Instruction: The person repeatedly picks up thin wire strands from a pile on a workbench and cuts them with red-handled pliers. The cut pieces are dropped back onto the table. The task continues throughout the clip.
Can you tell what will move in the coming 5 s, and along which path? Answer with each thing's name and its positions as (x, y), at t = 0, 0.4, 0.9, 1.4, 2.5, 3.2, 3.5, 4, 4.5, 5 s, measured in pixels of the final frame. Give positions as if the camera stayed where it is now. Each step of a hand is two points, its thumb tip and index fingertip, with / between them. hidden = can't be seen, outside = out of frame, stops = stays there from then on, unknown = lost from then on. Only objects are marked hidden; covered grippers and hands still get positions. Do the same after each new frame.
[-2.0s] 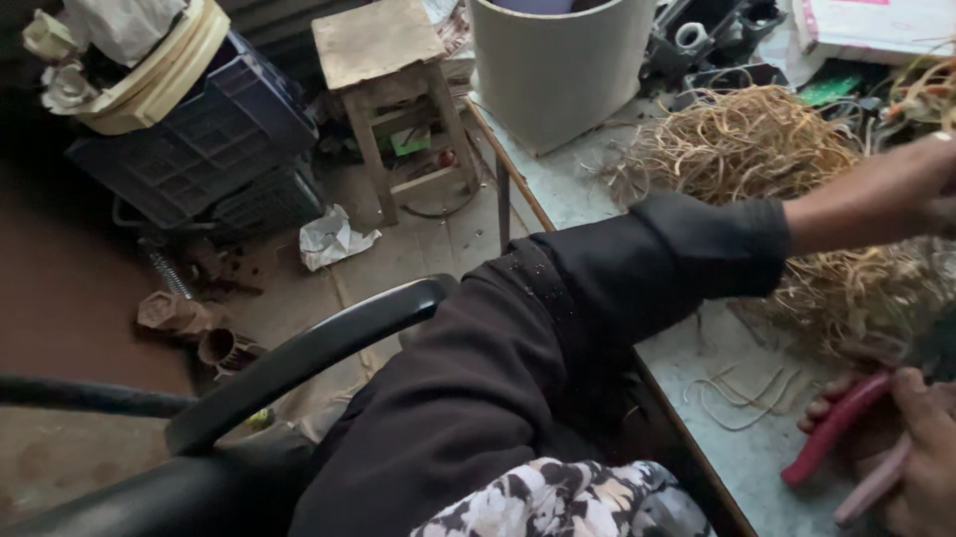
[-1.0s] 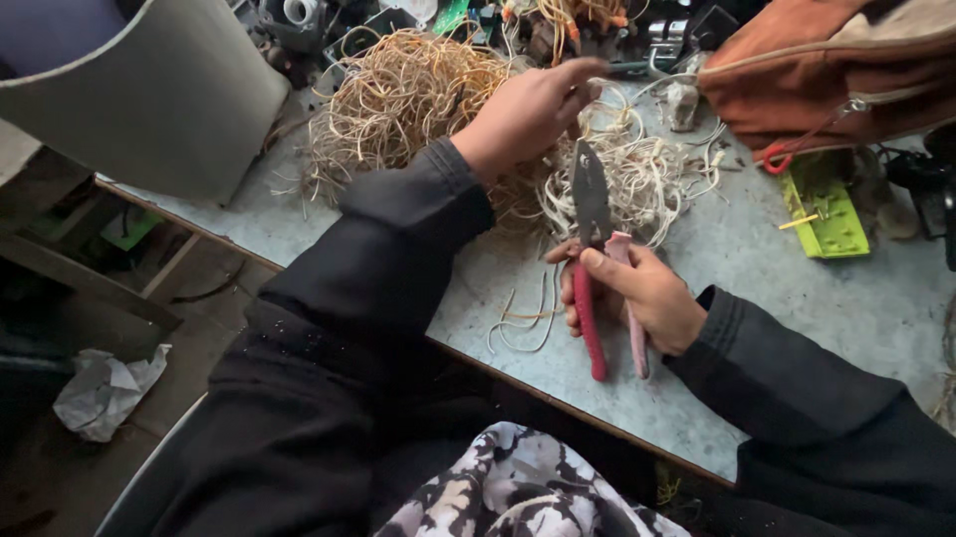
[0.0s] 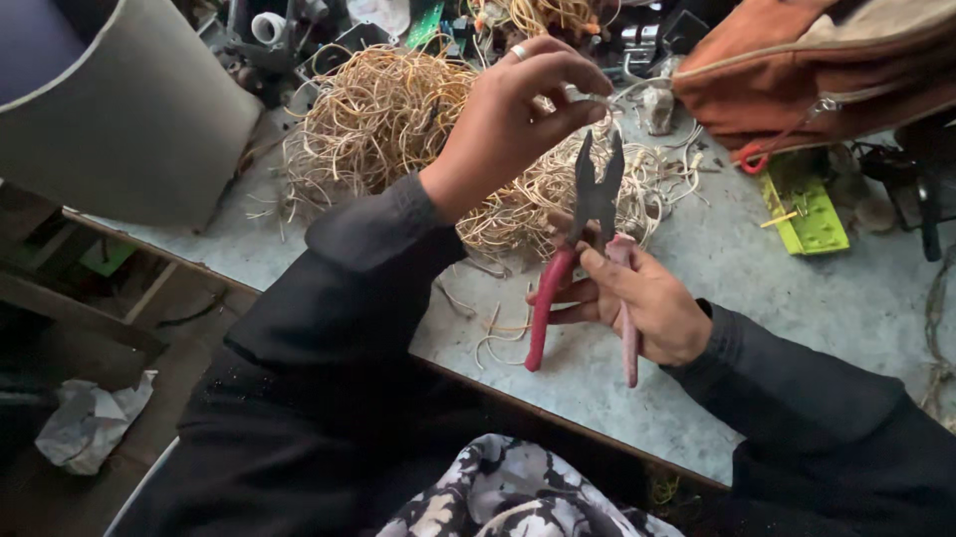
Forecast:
red-handled pliers: (592, 239) (608, 228) (616, 224) (622, 225) (602, 229) (587, 253) (583, 254) (580, 247) (590, 232) (588, 235)
short thin wire strand: (597, 100) (623, 127) (627, 171) (630, 168) hidden hidden hidden hidden hidden hidden
short thin wire strand: hidden hidden hidden hidden hidden hidden hidden hidden (611, 129) (606, 180)
left hand: (600, 110)/(604, 85) (614, 130)/(625, 114) (619, 169)/(639, 161) (614, 168)/(633, 162) (64, 4)/outside (638, 158)/(659, 153) (623, 166)/(649, 151) (627, 150)/(644, 136) (605, 123)/(613, 105) (594, 182)/(608, 167)
right hand: (595, 253)/(554, 220) (608, 245)/(580, 205) (619, 234)/(583, 202) (616, 242)/(577, 214) (591, 243)/(570, 230) (581, 278)/(555, 244) (581, 279)/(550, 241) (585, 272)/(545, 246) (595, 251)/(562, 224) (592, 250)/(557, 227)

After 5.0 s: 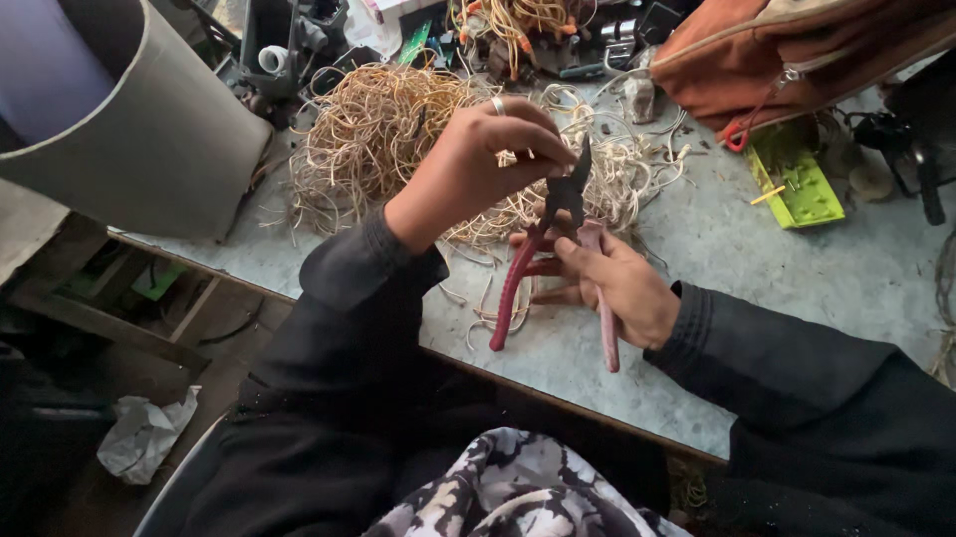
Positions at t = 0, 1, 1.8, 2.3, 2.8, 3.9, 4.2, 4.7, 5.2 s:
red-handled pliers: (563, 224) (579, 239) (590, 221) (601, 218) (613, 213) (579, 212) (582, 212) (592, 201) (598, 208)
left hand: (560, 171)/(571, 156) (567, 176)/(568, 163) (571, 163)/(573, 144) (580, 155)/(577, 142) (575, 156)/(569, 142) unknown
right hand: (567, 238)/(534, 218) (588, 259)/(547, 249) (587, 229)/(570, 229) (594, 218)/(589, 232) (603, 216)/(603, 235) (560, 227)/(554, 236) (564, 231)/(559, 242) (575, 223)/(565, 235) (592, 206)/(571, 230)

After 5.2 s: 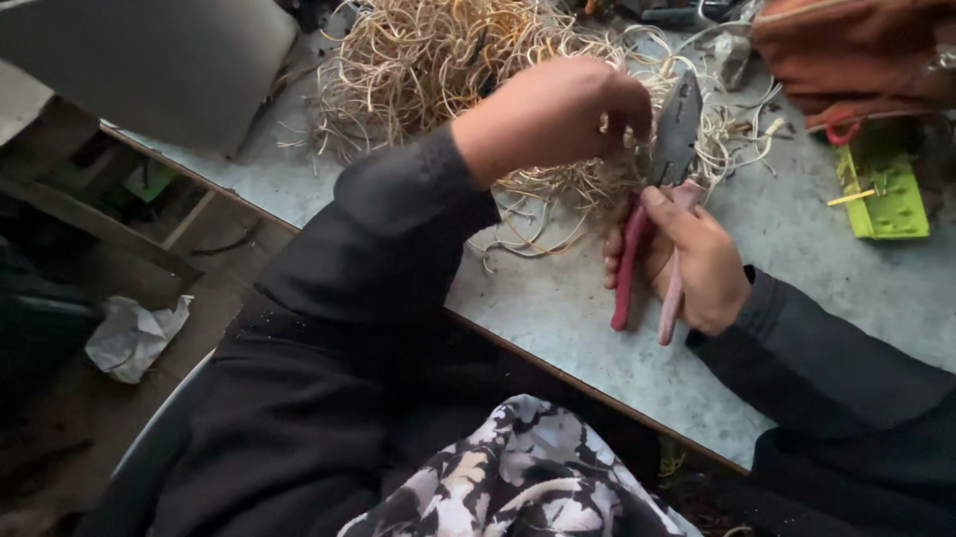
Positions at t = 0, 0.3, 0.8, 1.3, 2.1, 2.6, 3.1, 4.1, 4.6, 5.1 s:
red-handled pliers: (665, 194) (662, 193) (666, 190) (655, 198) (643, 197) (638, 196) (641, 194) (643, 196) (657, 184) (652, 176)
short thin wire strand: hidden hidden hidden (667, 50) (667, 58) (664, 65) (679, 112) hidden hidden hidden
left hand: (617, 136)/(640, 131) (622, 148)/(654, 120) (637, 118)/(652, 99) (659, 50)/(684, 40) (659, 58)/(691, 43) (662, 58)/(693, 37) (663, 119)/(702, 103) (636, 131)/(663, 122) (653, 129)/(669, 109) (658, 116)/(672, 96)
right hand: (658, 190)/(628, 213) (655, 189)/(620, 206) (661, 188)/(621, 189) (647, 204)/(629, 207) (638, 209)/(612, 188) (635, 212)/(604, 196) (646, 200)/(607, 185) (655, 229)/(602, 192) (640, 197)/(627, 210) (640, 205)/(613, 192)

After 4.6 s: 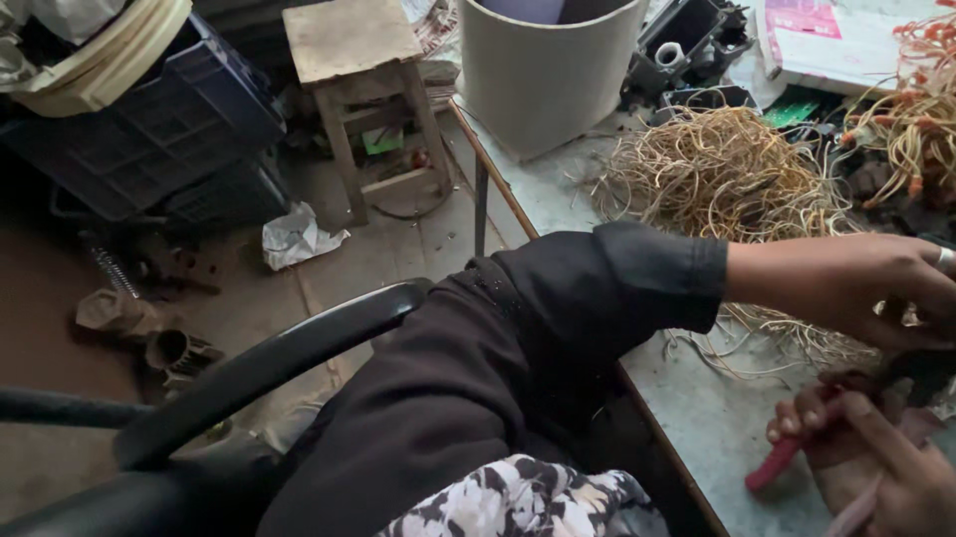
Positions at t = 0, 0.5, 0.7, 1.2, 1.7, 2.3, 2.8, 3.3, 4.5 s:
red-handled pliers: (881, 395) (885, 385) (895, 394) (889, 388) (855, 385) (865, 396) (843, 404) (819, 405) (816, 412)
left hand: (928, 348)/outside (931, 339)/outside (936, 347)/outside (943, 306)/outside outside outside (938, 349)/(948, 342) (954, 335)/outside (955, 422)/outside
right hand: (854, 396)/(831, 399) (857, 402)/(829, 375) (881, 393)/(836, 394) (849, 387)/(833, 388) (830, 386)/(807, 378) (853, 394)/(807, 379) (808, 416)/(777, 385) (797, 422)/(763, 393) (799, 434)/(757, 401)

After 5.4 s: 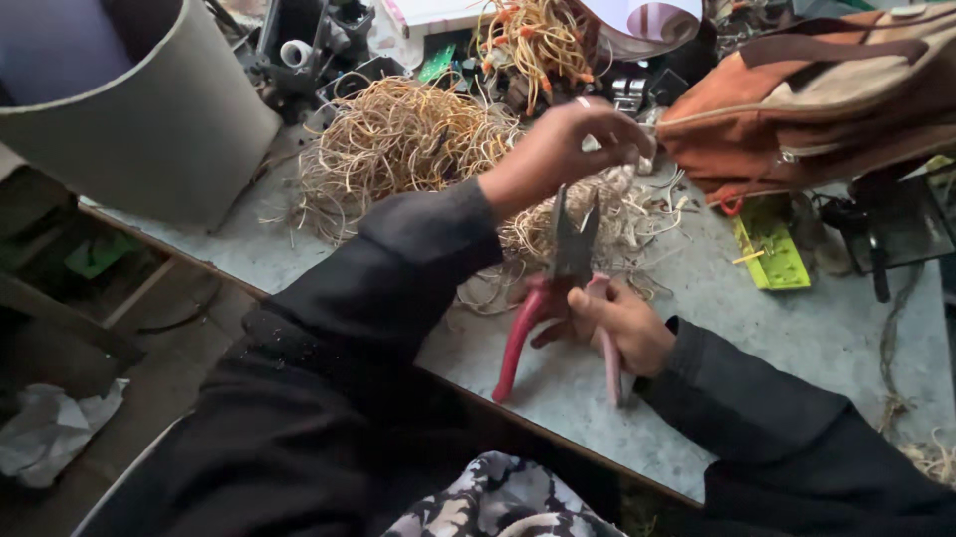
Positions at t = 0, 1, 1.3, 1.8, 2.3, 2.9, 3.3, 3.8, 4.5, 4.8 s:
red-handled pliers: (569, 280) (597, 252) (607, 249) (616, 252) (613, 254) (603, 243) (605, 231) (616, 231) (613, 237) (610, 236)
short thin wire strand: (644, 161) (623, 181) (621, 190) (623, 199) hidden hidden hidden hidden hidden hidden
left hand: (636, 157)/(645, 140) (612, 183)/(631, 172) (605, 187)/(628, 181) (608, 197)/(628, 195) (613, 201)/(630, 193) (602, 186)/(613, 176) (602, 184)/(614, 172) (604, 187)/(616, 170) (604, 186)/(614, 169) (579, 141)/(585, 106)
right hand: (578, 293)/(535, 280) (597, 269)/(567, 251) (605, 263)/(574, 249) (609, 259)/(580, 246) (605, 256)/(588, 264) (589, 251)/(574, 251) (593, 235)/(583, 238) (602, 235)/(590, 246) (601, 229)/(598, 258) (590, 237)/(581, 246)

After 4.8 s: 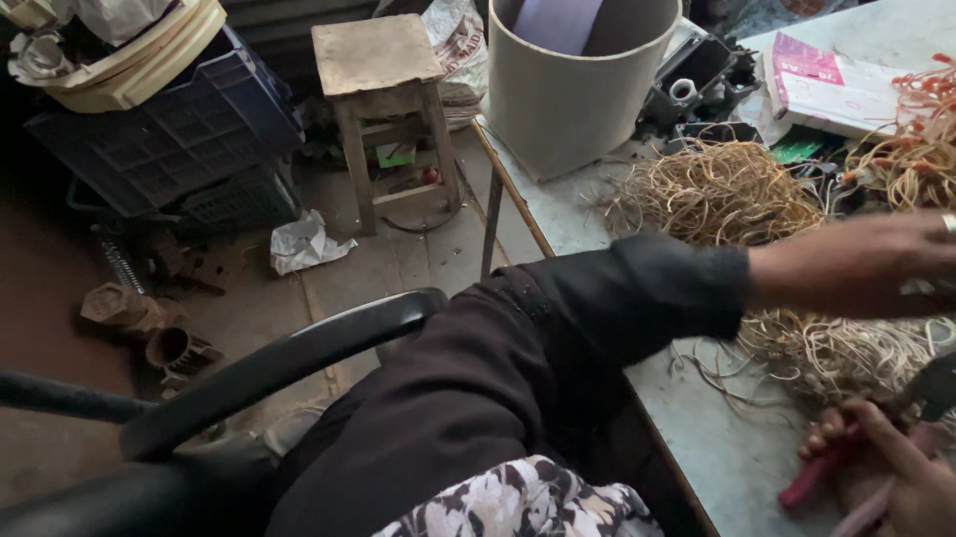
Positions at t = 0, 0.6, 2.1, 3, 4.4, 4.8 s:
red-handled pliers: (898, 425) (906, 420) (875, 410) (890, 410) (913, 412) (924, 423)
left hand: outside (685, 50)/(684, 35) (898, 341)/(931, 358) outside outside outside
right hand: (868, 409)/(847, 410) (873, 417)/(843, 404) (870, 421)/(813, 384) (881, 422)/(842, 385) (907, 425)/(873, 390) (917, 424)/(873, 388)

